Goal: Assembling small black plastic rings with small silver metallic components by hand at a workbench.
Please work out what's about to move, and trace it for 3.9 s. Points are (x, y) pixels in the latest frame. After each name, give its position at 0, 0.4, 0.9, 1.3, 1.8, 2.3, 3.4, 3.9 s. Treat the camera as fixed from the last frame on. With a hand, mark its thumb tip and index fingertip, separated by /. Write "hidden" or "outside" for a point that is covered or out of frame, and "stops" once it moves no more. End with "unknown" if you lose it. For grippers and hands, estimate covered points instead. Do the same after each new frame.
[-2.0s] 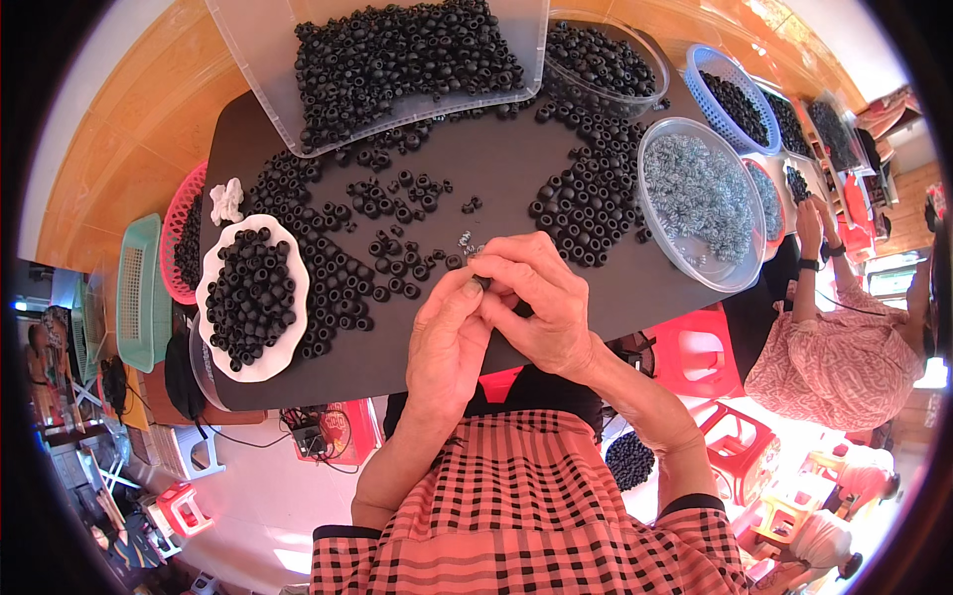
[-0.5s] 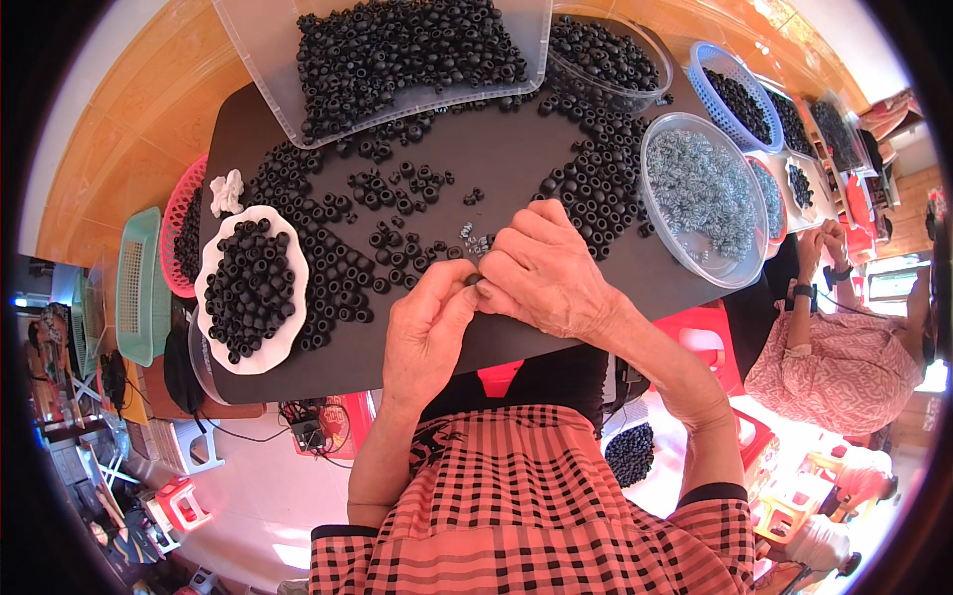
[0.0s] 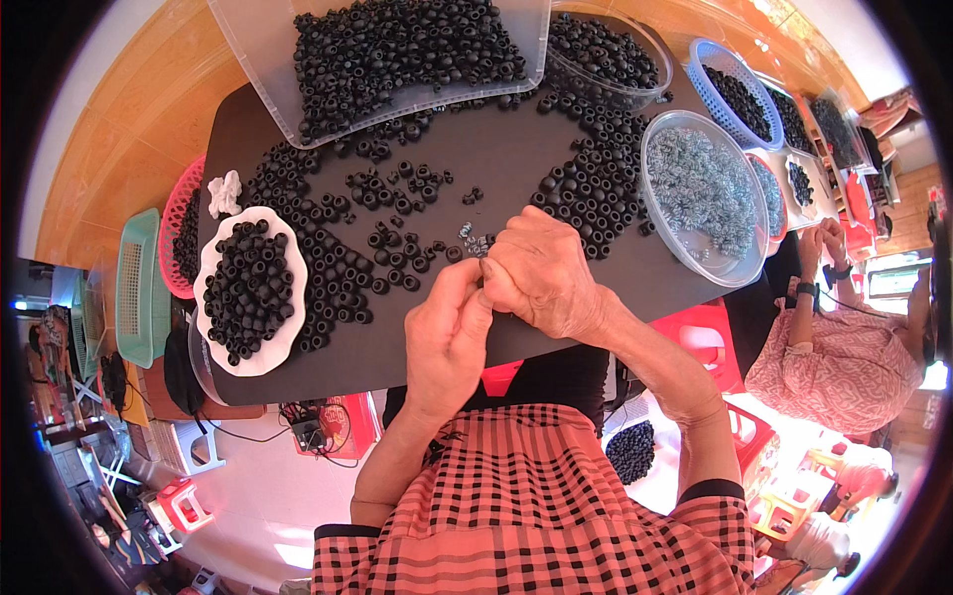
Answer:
left hand: (484, 288)/(486, 270) (460, 274)/(479, 253) (467, 268)/(493, 245) (468, 270)/(493, 247) (463, 262)/(497, 256) (453, 265)/(497, 257) (454, 270)/(472, 249) (474, 271)/(495, 253)
right hand: (478, 275)/(513, 280) (493, 287)/(502, 248) (485, 282)/(482, 233) (484, 289)/(480, 241) (485, 290)/(486, 252) (614, 30)/(619, 23) (502, 249)/(497, 228) (502, 273)/(495, 254)

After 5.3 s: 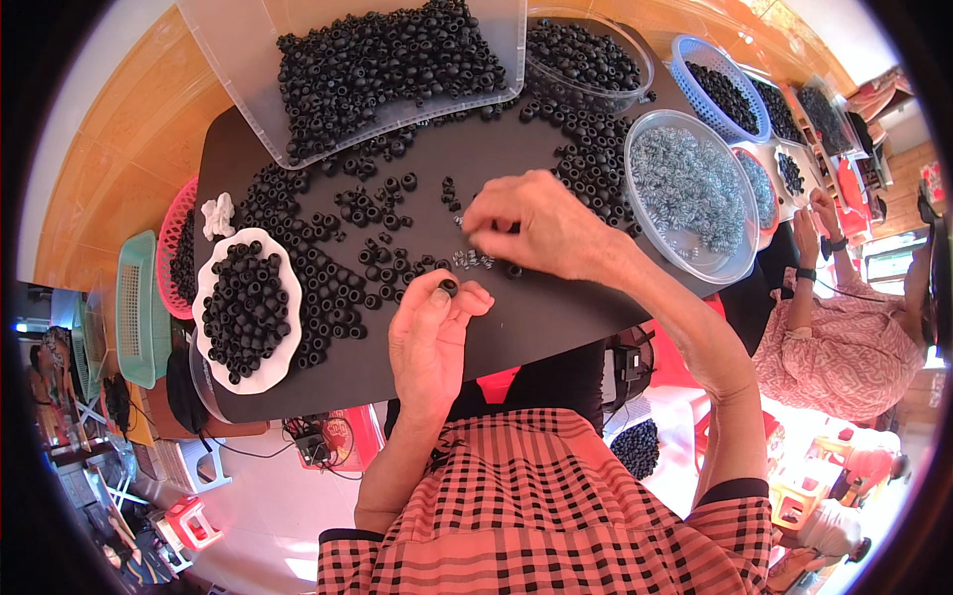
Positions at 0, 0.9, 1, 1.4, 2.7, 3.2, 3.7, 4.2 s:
small silver spring: hidden (460, 212) (460, 212) (460, 212) (460, 212) (455, 208) (454, 216) (494, 145)
right hand: (486, 237)/(479, 229) (498, 275)/(487, 255) (496, 257)/(483, 241) (499, 231)/(490, 222) (517, 195)/(504, 184) (475, 217)/(467, 205) (472, 218)/(459, 208) (501, 157)/(493, 147)

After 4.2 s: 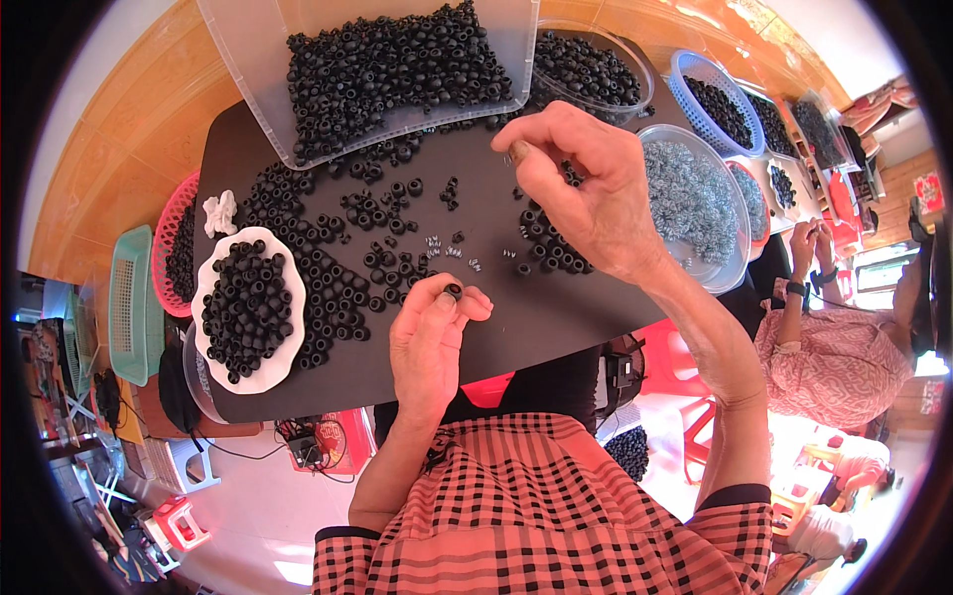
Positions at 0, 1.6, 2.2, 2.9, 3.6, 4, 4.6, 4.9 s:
right hand: (513, 168)/(505, 158) (507, 228)/(503, 217) (518, 207)/(511, 197) (474, 257)/(468, 243) (520, 214)/(515, 204) (506, 218)/(498, 208) (527, 239)/(529, 233) (519, 282)/(510, 274)

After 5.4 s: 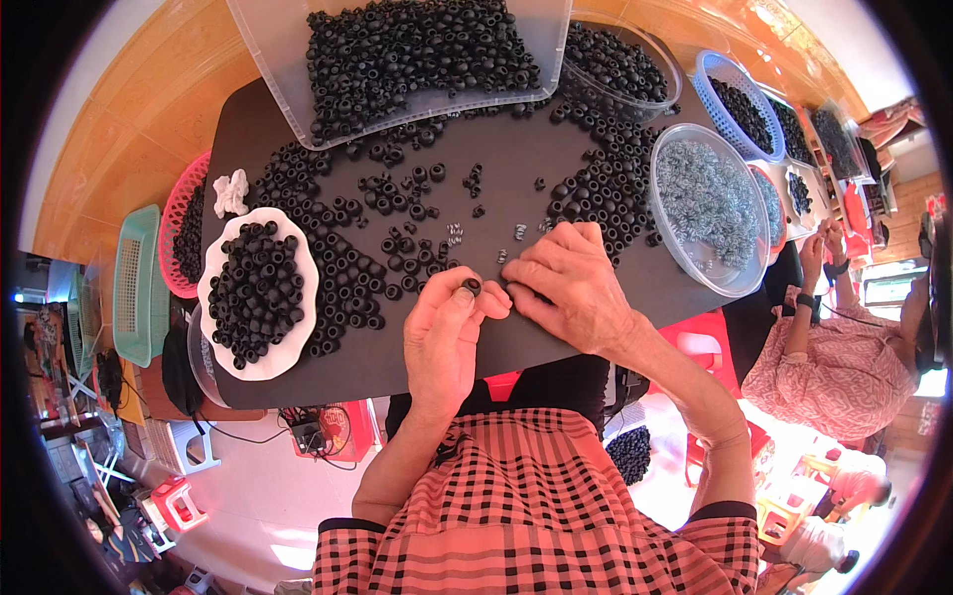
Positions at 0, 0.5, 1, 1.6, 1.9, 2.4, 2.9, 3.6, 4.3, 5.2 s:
right hand: (525, 283)/(515, 267) (510, 243)/(494, 231) (495, 212)/(484, 205) (476, 207)/(465, 198) (463, 210)/(456, 208) (502, 282)/(487, 277) (501, 289)/(498, 282) (552, 174)/(546, 162) (501, 266)/(488, 264) (507, 278)/(497, 265)

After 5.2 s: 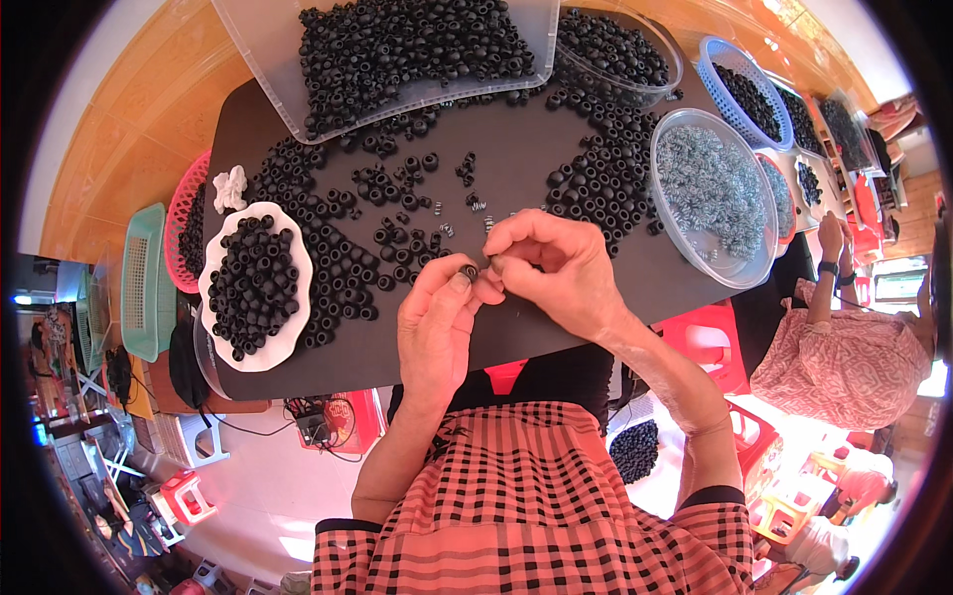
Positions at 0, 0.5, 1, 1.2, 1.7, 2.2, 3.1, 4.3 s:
right hand: (500, 267)/(489, 254) (499, 269)/(483, 258) (502, 271)/(487, 262) (500, 270)/(484, 263) (488, 281)/(470, 256) (480, 281)/(470, 254) (477, 278)/(470, 239) (482, 271)/(477, 250)

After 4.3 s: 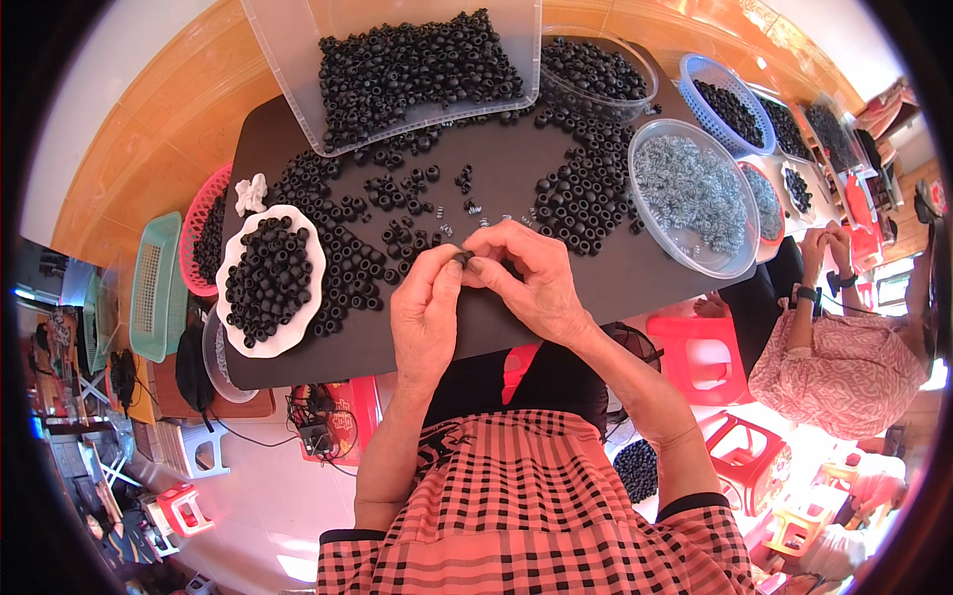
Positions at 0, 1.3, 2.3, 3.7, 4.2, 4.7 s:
left hand: (452, 263)/(463, 252) (441, 268)/(461, 252) (461, 265)/(494, 259) (454, 267)/(481, 264) (464, 271)/(505, 280) (472, 276)/(503, 282)
right hand: (478, 263)/(473, 244) (462, 290)/(462, 235) (491, 268)/(475, 241) (470, 283)/(472, 244) (613, 54)/(621, 46) (504, 232)/(494, 224)

